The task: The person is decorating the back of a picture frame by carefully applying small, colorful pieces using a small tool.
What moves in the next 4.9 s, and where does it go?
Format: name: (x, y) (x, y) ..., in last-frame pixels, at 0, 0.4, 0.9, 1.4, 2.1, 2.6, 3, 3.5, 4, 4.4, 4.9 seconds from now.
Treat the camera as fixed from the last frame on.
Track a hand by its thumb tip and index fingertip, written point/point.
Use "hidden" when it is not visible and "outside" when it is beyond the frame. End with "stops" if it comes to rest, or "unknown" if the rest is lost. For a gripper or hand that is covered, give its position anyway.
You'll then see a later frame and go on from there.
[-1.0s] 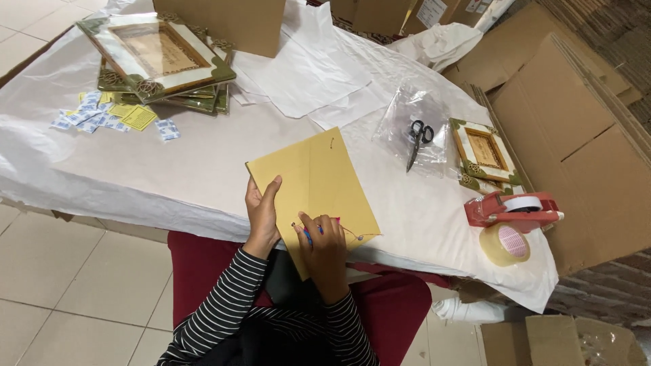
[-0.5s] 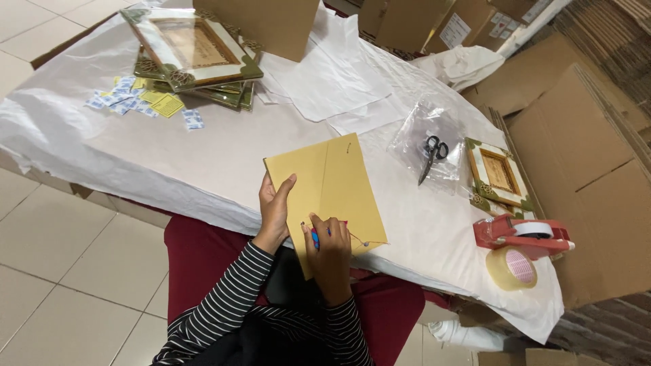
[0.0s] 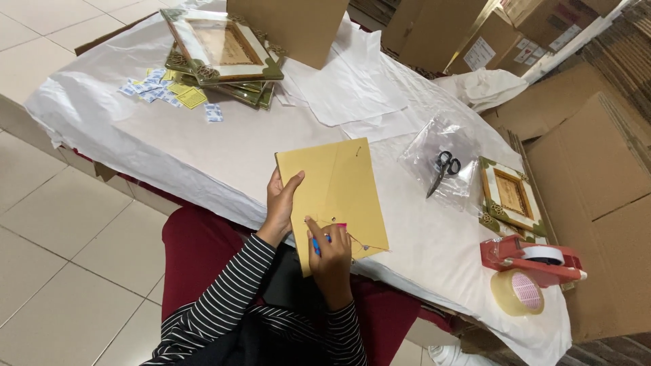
small blue, pink and orange tool: (322, 240) (309, 246) (315, 240) (313, 236) (344, 217) (319, 208) (304, 183) (302, 209) (339, 206) (337, 157) (346, 166)
left hand: (301, 171)/(293, 161) (302, 173)/(299, 162) (302, 171)/(295, 163) (301, 172)/(294, 163) (300, 172)/(292, 161) (302, 172)/(293, 163) (289, 167)/(289, 159) (297, 168)/(291, 162) (307, 172)/(294, 163) stops
right hand: (309, 233)/(308, 220) (301, 240)/(308, 220) (301, 224)/(302, 217) (303, 220)/(304, 221) (344, 217)/(343, 216) (295, 218)/(320, 185) (278, 195)/(302, 156) (289, 210)/(299, 183) (330, 218)/(333, 193) (327, 167)/(326, 143) (336, 176)/(340, 154)

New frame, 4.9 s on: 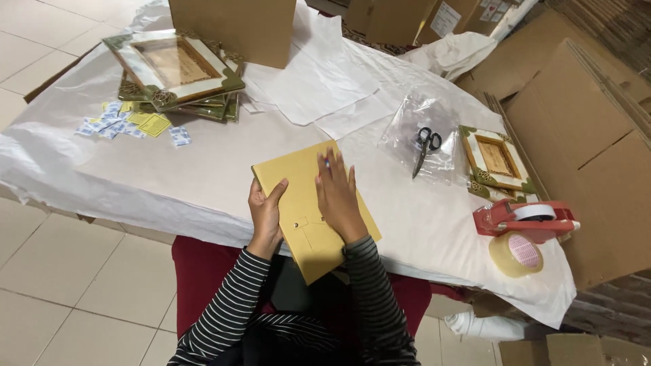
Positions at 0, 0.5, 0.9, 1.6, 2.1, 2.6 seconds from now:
small blue, pink and orange tool: (327, 166) (339, 241) (352, 233) (312, 262) (345, 245) (354, 244)
right hand: (318, 178)/(318, 155) (313, 257)/(330, 227) (337, 234)/(358, 209) (285, 273)/(311, 235) (326, 248)/(348, 220) (344, 247)/(355, 222)

